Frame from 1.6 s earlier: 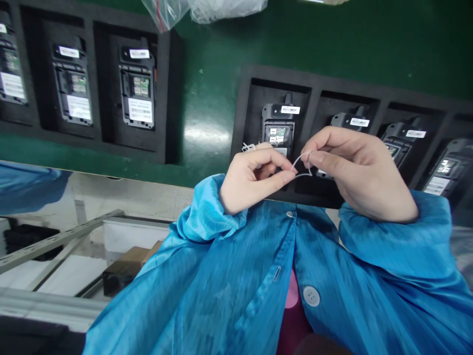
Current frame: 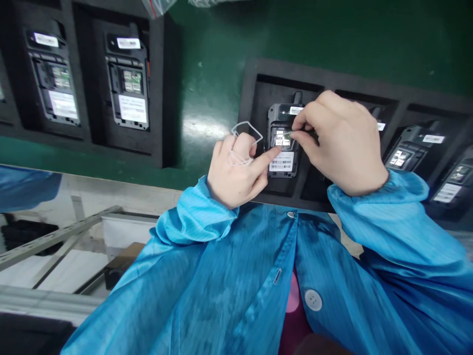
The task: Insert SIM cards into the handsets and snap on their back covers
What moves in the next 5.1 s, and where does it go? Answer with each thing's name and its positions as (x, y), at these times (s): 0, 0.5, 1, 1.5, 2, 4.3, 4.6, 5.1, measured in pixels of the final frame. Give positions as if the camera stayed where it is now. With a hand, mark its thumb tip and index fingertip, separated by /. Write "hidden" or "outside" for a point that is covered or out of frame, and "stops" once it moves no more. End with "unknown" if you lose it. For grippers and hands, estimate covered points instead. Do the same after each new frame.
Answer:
bunch of white rubber gaskets: (244, 144) (244, 146) (245, 145) (244, 131) (248, 142) (409, 193) (401, 191) (399, 193)
left hand: (261, 165)/(280, 146) (257, 170)/(276, 151) (259, 168)/(276, 149) (268, 158)/(279, 131) (261, 160)/(276, 145) (417, 223)/(427, 206) (410, 219)/(427, 201) (409, 219)/(425, 202)
right hand: (299, 129)/(298, 125) (307, 163)/(290, 152) (306, 163)/(294, 149) (299, 158)/(296, 130) (299, 162)/(294, 137) outside outside outside

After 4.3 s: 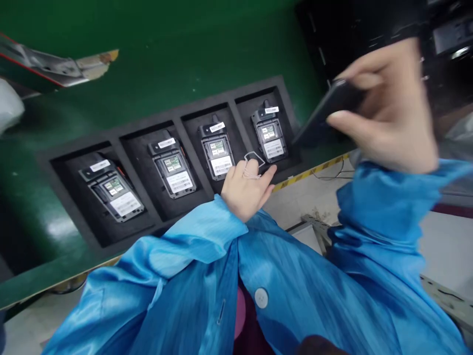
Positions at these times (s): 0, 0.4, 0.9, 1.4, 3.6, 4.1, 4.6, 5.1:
bunch of white rubber gaskets: (253, 166) (251, 167) (252, 168) (253, 168) (172, 192) (188, 182) (193, 182) (201, 188)
black back cover: (325, 116) (276, 136) (271, 135) stops
black back cover: hidden hidden hidden hidden hidden (218, 152) (215, 153) (208, 151)
left hand: (271, 185)/(274, 166) (269, 184)/(272, 162) (268, 184)/(272, 163) (269, 184)/(273, 164) (196, 190)/(190, 159) (210, 187)/(211, 173) (211, 190)/(212, 173) (214, 194)/(218, 180)
right hand: (316, 125)/(323, 87) (275, 136)/(268, 118) (270, 133)/(263, 115) (271, 136)/(265, 114) unknown

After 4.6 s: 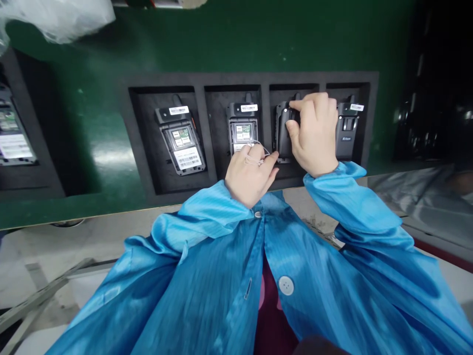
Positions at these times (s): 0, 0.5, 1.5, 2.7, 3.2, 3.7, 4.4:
bunch of white rubber gaskets: (256, 155) (259, 164) (262, 162) (258, 135) (258, 136) (204, 144) (212, 149)
black back cover: hidden hidden hidden outside hidden hidden (244, 141)
left hand: (275, 168)/(277, 152) (275, 174)/(278, 160) (278, 173)/(279, 157) (282, 158)/(284, 132) (283, 160)/(282, 132) (242, 166)/(230, 137) (241, 167)/(230, 140)
right hand: (287, 123)/(290, 107) (274, 118)/(293, 109) (297, 127)/(288, 121) outside unknown

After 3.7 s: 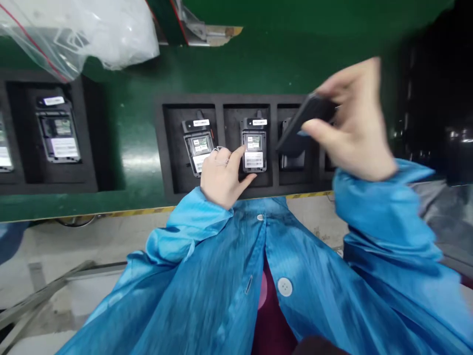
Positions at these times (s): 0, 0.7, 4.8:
bunch of white rubber gaskets: (219, 152) (225, 156) (216, 161)
black back cover: hidden (257, 149) (234, 139)
black handset: (254, 144) (254, 144) (242, 136)
left hand: (251, 172)/(242, 146) (250, 173)/(241, 149) (245, 166)/(229, 174)

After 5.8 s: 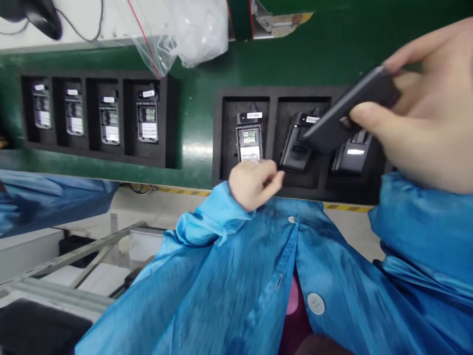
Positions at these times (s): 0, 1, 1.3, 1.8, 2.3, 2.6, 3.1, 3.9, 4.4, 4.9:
bunch of white rubber gaskets: (253, 163) (222, 152) (224, 152) (225, 151) (213, 146) (196, 152) (216, 96) (202, 62) (142, 157) (131, 165)
black back cover: (349, 110) (251, 141) (251, 142) (254, 146) (249, 145) hidden hidden hidden hidden hidden
black foam tray: (329, 143) (329, 143) (329, 143) (329, 143) (329, 143) (316, 146) (411, 111) hidden hidden hidden
black foam tray: (92, 116) (92, 116) (92, 116) (92, 116) (92, 116) (92, 116) (92, 116) (92, 116) (90, 123) (109, 134)
left hand: (279, 173)/(269, 180) (250, 169)/(235, 141) (250, 169)/(236, 142) (249, 169)/(237, 142) (245, 166)/(230, 140) (227, 158)/(215, 161) (247, 114)/(233, 121) (239, 73)/(226, 79) (176, 155)/(165, 155) (181, 163)/(171, 157)
right hand: (335, 111)/(355, 66) (243, 139)/(242, 117) (243, 136)/(243, 117) (242, 133)/(251, 123) (251, 135)/(245, 124) (321, 187)/(320, 173) (353, 175)/(374, 158) (377, 69)/(424, 35) unknown

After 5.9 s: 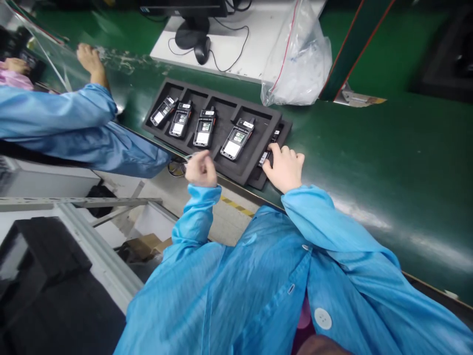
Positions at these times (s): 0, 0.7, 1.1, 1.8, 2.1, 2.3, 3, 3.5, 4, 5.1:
bunch of white rubber gaskets: (191, 159) (280, 174) (431, 250) (400, 231) (392, 231) (397, 231) (388, 202) (384, 188) (386, 184) (393, 181)
white rubber gasket: hidden hidden hidden (407, 236) (418, 233) (415, 235) (444, 209) (427, 202) (426, 202) (421, 201)
black foam tray: (222, 141) (255, 150) (330, 179) hidden hidden hidden hidden hidden hidden hidden
black foam tray: (207, 128) (240, 142) (316, 167) (341, 164) stops
left hand: (212, 161)/(211, 156) (306, 198)/(288, 191) (468, 301)/(435, 275) (400, 196)/(373, 225) (402, 197)/(391, 236) (408, 198)/(399, 238) (429, 174)/(428, 175) (392, 221)/(408, 208) (398, 230)/(414, 203) (401, 235)/(421, 199)
right hand: (268, 160)/(271, 149) (317, 157)/(315, 153) (449, 210)/(445, 213) (416, 242)/(418, 241) (416, 241)/(427, 237) (417, 237)/(421, 238) (457, 221)/(460, 224) (442, 200)/(440, 202) (442, 200)/(436, 203) (435, 224)/(433, 202)

